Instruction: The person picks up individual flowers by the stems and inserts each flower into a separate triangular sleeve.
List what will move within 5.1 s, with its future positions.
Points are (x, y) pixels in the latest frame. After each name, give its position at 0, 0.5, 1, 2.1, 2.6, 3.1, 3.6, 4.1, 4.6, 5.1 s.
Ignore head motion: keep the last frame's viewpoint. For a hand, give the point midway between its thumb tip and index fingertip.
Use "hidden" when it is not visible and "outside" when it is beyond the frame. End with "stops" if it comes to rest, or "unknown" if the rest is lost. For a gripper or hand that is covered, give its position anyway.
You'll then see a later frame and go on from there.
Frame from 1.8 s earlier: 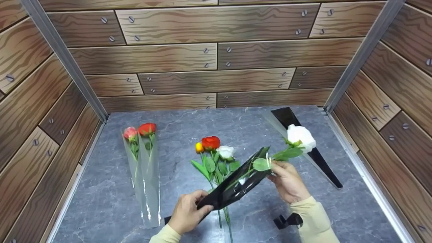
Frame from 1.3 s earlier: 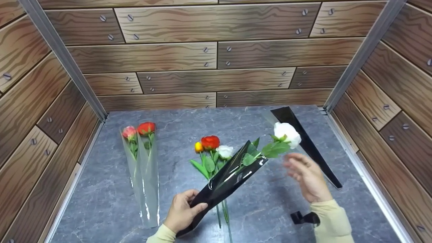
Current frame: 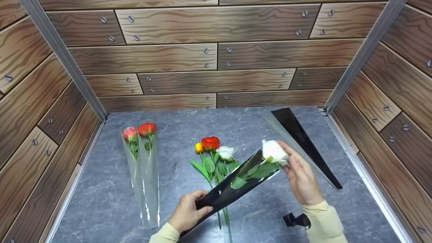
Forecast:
white rose: (242, 179) (234, 187) (232, 183) (248, 176) (255, 175) (257, 175) (218, 147) (167, 151) (163, 154) (162, 151)
black triangular sleeve: (231, 188) (227, 191) (227, 187) (238, 181) (244, 181) (245, 182) (210, 161) (165, 166) (162, 169) (161, 166)
left hand: (219, 204) (222, 202) (223, 200) (216, 205) (216, 209) (216, 213) (202, 194) (171, 190) (166, 189) (165, 187)
right hand: (290, 152) (275, 160) (282, 153) (282, 157) (291, 154) (293, 154) (284, 159) (278, 168) (278, 171) (278, 173)

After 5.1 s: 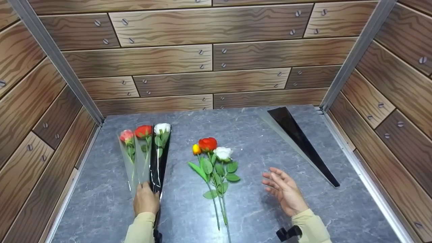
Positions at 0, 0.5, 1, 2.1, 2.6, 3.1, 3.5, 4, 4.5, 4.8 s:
black triangular sleeve: (302, 140) (302, 140) (302, 140) (294, 143) (285, 149) (268, 163) (249, 177) (241, 181) (232, 179) (237, 183)
left hand: (163, 190) (171, 191) (180, 192) (179, 196) (184, 201) (221, 214) (231, 202) (229, 204) (230, 201) (228, 205)
right hand: (275, 172) (285, 174) (312, 173) (317, 177) (302, 188) (263, 198) (238, 210) (231, 216) (243, 190) (249, 182)

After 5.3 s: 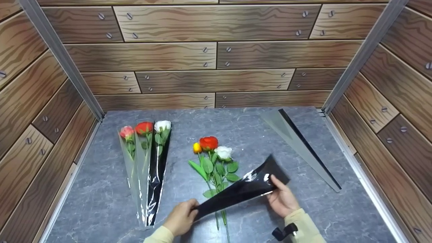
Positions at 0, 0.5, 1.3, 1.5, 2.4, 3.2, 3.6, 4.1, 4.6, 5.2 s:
black triangular sleeve: (243, 190) (233, 190) (233, 189) (233, 189) (233, 191) (221, 196) (218, 194) (198, 167) (197, 169) (197, 170)
white rose: (221, 185) (221, 185) (221, 185) (221, 185) (221, 185) (221, 185) (221, 185) (221, 185) (221, 185) (234, 188)
left hand: (206, 211) (188, 200) (187, 202) (188, 203) (188, 205) (199, 204) (195, 201) (181, 185) (181, 187) (182, 189)
right hand: (275, 177) (281, 182) (283, 182) (285, 181) (289, 178) (275, 180) (272, 182) (251, 189) (231, 202) (241, 194)

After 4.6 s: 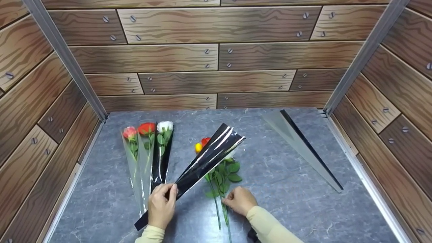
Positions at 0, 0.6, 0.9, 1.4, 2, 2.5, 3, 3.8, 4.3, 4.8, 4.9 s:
black triangular sleeve: (198, 169) (198, 170) (201, 174) (210, 181) (213, 183) (214, 186) (215, 191) stops
white rose: (223, 186) (235, 187) (246, 185) (251, 184) (254, 186) (256, 185) (275, 177) (313, 146) (323, 140) (315, 141) (310, 143)
left hand: (183, 187) (184, 189) (188, 191) (195, 196) (197, 198) (199, 200) stops
right hand: (233, 202) (242, 194) (251, 192) (255, 187) (257, 187) (257, 188) (275, 182) (302, 154) (311, 146) (302, 148) (299, 149)

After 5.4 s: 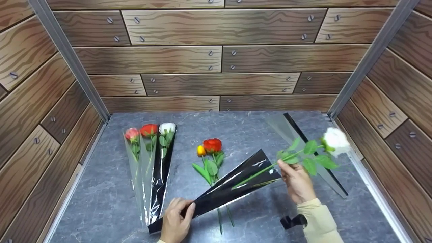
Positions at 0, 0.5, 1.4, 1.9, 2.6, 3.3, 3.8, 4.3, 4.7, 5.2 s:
black triangular sleeve: (225, 190) (226, 195) (222, 196) (215, 192) (219, 194) (223, 194) (221, 191) stops
white rose: (287, 159) (271, 167) (255, 169) (246, 169) (248, 171) (236, 182) (233, 181) (229, 183) (224, 188) (226, 186)
left hand: (202, 203) (208, 208) (210, 211) (206, 212) (210, 211) (215, 205) (214, 203) (215, 202) (216, 200) (218, 198)
right hand: (284, 163) (267, 174) (248, 178) (270, 157) (279, 153) (262, 164) (271, 157) (270, 156) (259, 164) (265, 160)

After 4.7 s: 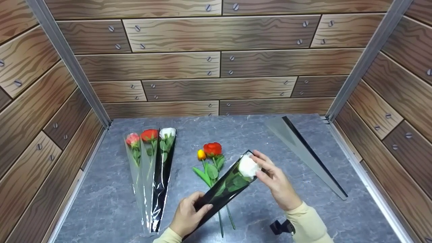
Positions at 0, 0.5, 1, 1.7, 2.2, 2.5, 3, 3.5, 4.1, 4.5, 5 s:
black triangular sleeve: (220, 194) (222, 194) (231, 191) (233, 190) (221, 185) (188, 174) (173, 170) stops
white rose: (224, 190) (226, 189) (238, 183) (242, 180) (232, 171) (195, 157) (176, 154) stops
left hand: (217, 203) (219, 201) (220, 208) (215, 212) (210, 210) (187, 195) (174, 188) (174, 187) (172, 187) (172, 190) (176, 195)
right hand: (259, 166) (265, 162) (261, 166) (269, 162) (268, 163) (267, 171) (269, 179) (270, 182) (276, 182) (311, 178) (319, 187)

